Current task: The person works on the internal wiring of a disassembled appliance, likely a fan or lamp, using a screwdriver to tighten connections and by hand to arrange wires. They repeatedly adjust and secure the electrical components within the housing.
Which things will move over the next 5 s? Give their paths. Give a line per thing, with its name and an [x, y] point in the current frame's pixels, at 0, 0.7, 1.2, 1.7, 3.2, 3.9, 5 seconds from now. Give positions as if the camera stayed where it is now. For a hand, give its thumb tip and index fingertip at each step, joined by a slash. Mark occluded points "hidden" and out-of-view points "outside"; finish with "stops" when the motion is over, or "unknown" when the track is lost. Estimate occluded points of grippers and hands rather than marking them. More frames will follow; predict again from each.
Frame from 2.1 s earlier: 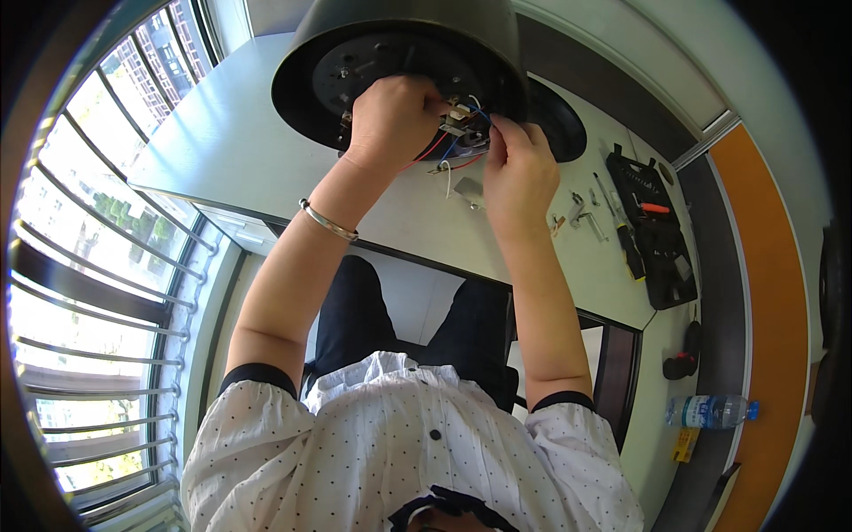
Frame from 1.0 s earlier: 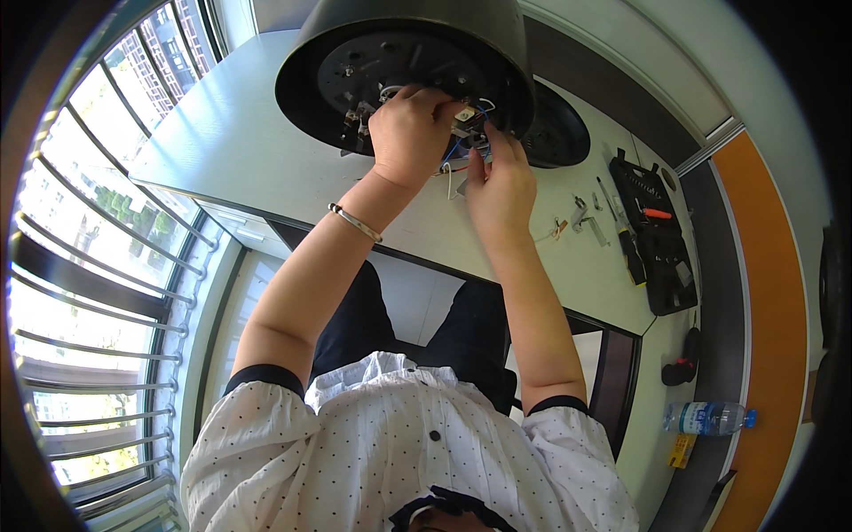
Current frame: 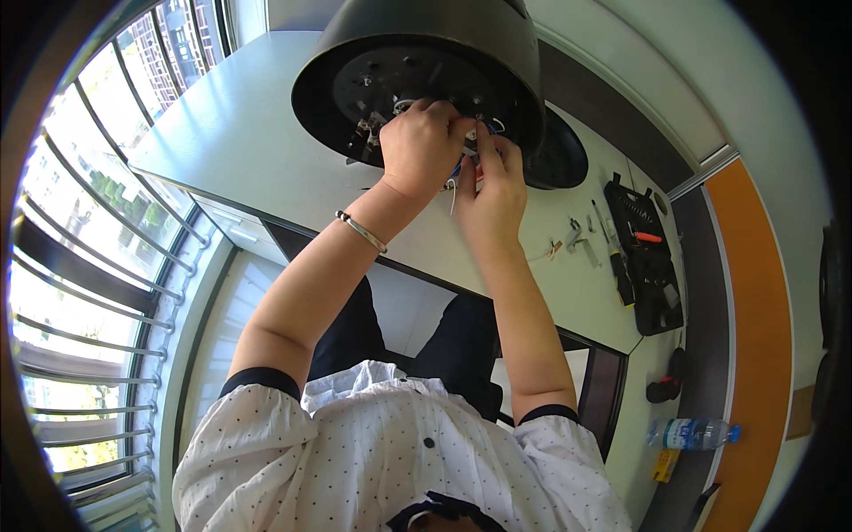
left hand: [466, 121]/[452, 124] [459, 122]/[460, 118] [460, 128]/[459, 124] [448, 131]/[446, 127] [446, 124]/[447, 120] [453, 129]/[449, 124] [453, 132]/[454, 124]
right hand: [470, 163]/[477, 129] [476, 157]/[484, 131] [482, 146]/[486, 130] [468, 154]/[467, 134] [466, 161]/[469, 139] [463, 162]/[470, 139] [475, 143]/[477, 138]

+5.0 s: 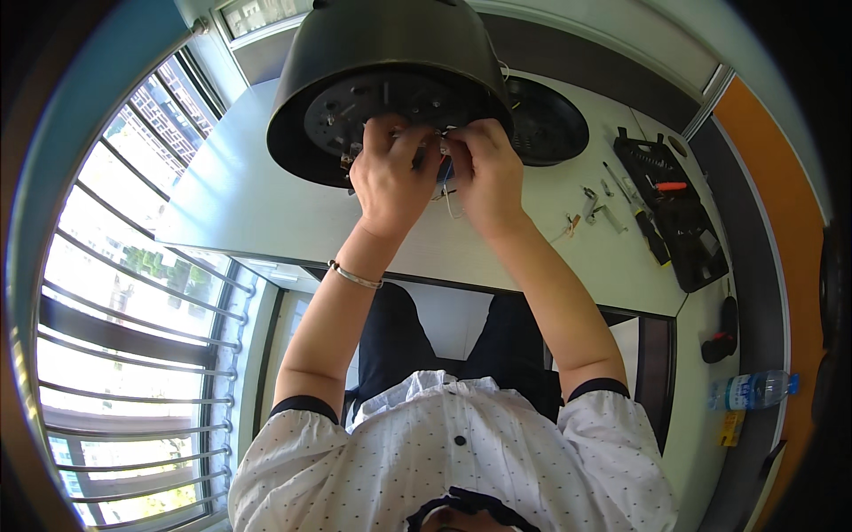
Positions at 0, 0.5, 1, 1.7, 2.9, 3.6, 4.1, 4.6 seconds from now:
metal switch lever assembly with wires: [443, 145] [440, 141] [433, 139] [433, 140] [424, 140] stops
left hand: [429, 139]/[425, 131] [431, 122]/[424, 117] [417, 112]/[415, 107] [423, 113]/[420, 107] [409, 122]/[408, 121] [409, 115]/[409, 112] [394, 148]/[401, 144] [396, 142]/[397, 137]
right hand: [454, 142]/[454, 137] [447, 130]/[453, 126] [444, 128]/[448, 120] [449, 135]/[450, 118] [442, 149]/[437, 120] [441, 156]/[440, 118] [440, 162]/[437, 127] [435, 148]/[440, 125]

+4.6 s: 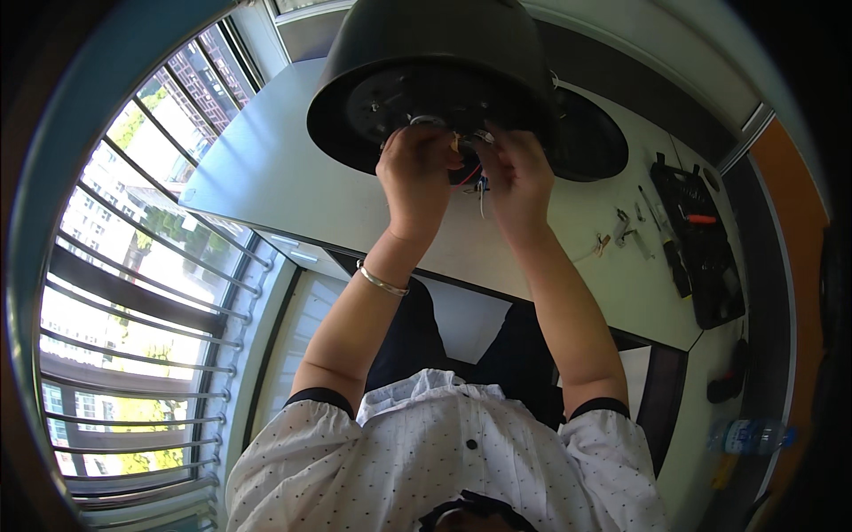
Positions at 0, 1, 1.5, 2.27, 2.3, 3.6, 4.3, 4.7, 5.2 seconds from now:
metal switch lever assembly with wires: [467, 141] [467, 121] [475, 119] [484, 136] [484, 136] [490, 147] stops
left hand: [441, 137]/[443, 133] [458, 125]/[455, 117] [458, 120]/[455, 116] [467, 136]/[459, 132] [469, 137]/[461, 133] [472, 143]/[469, 144] [476, 142]/[467, 146] [475, 147]/[470, 150] [483, 143]/[473, 147]
right hand: [479, 149]/[488, 126] [482, 130]/[483, 121] [483, 130]/[491, 120] [496, 163]/[501, 153] [495, 164]/[500, 154] [510, 144]/[505, 125] [507, 147]/[507, 132] stops

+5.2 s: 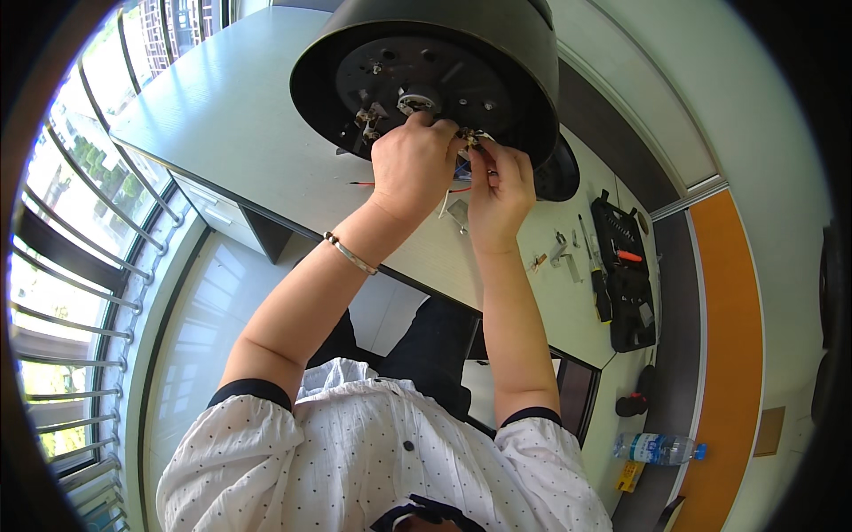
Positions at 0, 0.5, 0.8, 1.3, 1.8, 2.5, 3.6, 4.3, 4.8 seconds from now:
left hand: [460, 140]/[447, 140] [462, 138]/[449, 142] [462, 139]/[452, 137] [463, 145]/[460, 147] [467, 145]/[462, 140] [467, 144]/[458, 146] [467, 146]/[465, 135] [452, 137]/[447, 128] [456, 137]/[457, 133]
right hand: [478, 150]/[483, 141] [488, 154]/[492, 142] [486, 154]/[491, 143] [491, 158]/[493, 151] [487, 160]/[490, 156] [486, 163]/[489, 159] [480, 162]/[483, 158] [476, 161]/[481, 153] [473, 159]/[483, 150]

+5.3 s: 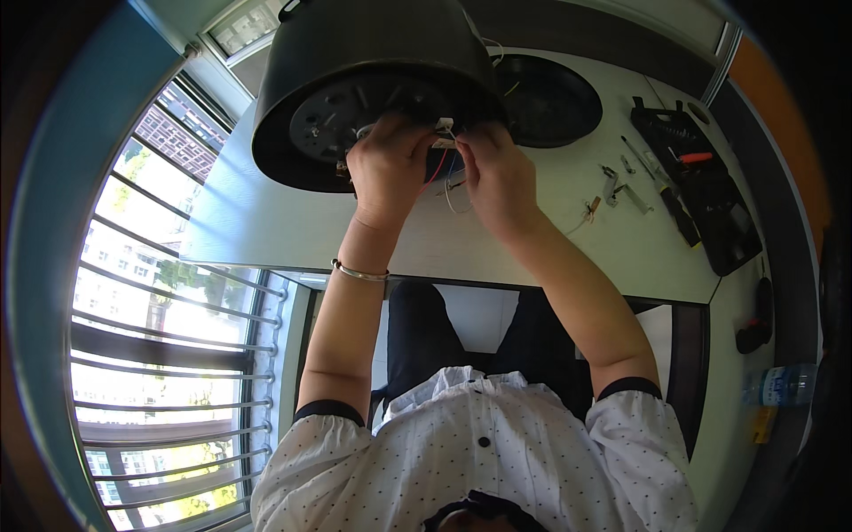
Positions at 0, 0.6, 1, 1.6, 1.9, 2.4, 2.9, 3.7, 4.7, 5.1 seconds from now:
left hand: [432, 136]/[428, 130] [432, 137]/[431, 132] [430, 137]/[423, 135] [423, 137]/[420, 136] [424, 139]/[423, 134] [421, 143]/[414, 138] [413, 135]/[411, 128] [417, 143]/[415, 137] [427, 134]/[427, 131] [429, 135]/[426, 129]
right hand: [463, 145]/[465, 141] [468, 145]/[467, 136] [468, 146]/[466, 137] [465, 148]/[461, 134] [463, 150]/[460, 137] [450, 149]/[455, 143] [443, 142]/[448, 135] [455, 145]/[454, 138] [467, 143]/[469, 142] [469, 143]/[470, 140]

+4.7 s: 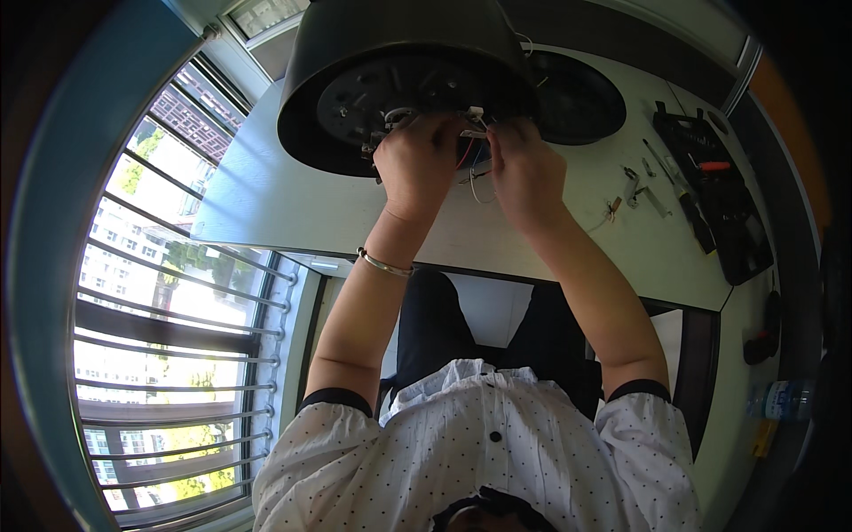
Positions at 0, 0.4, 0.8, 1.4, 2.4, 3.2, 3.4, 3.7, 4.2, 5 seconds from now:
black rice cooker housing: [406, 72] [406, 72] [406, 72] [406, 72] [406, 72] [406, 76] [400, 82] [384, 91] [367, 94] [368, 87]
metal switch lever assembly with wires: [470, 130] [471, 130] [474, 130] [475, 131] [431, 139] stops
left hand: [455, 123]/[455, 120] [456, 123]/[453, 117] [459, 123]/[454, 113] [460, 122]/[455, 115] [409, 181]/[401, 167] [323, 152]/[321, 147] [316, 160]/[315, 160] [291, 168]/[294, 166] [257, 166]/[263, 159] [254, 150]/[249, 145]
right hand: [494, 135]/[496, 134] [495, 134]/[496, 131] [494, 135]/[494, 129] [493, 136]/[487, 123] [496, 173]/[496, 164] [529, 124]/[539, 138] [532, 127]/[543, 144] [529, 126]/[534, 139] [523, 107]/[535, 134] [516, 81]/[528, 104]

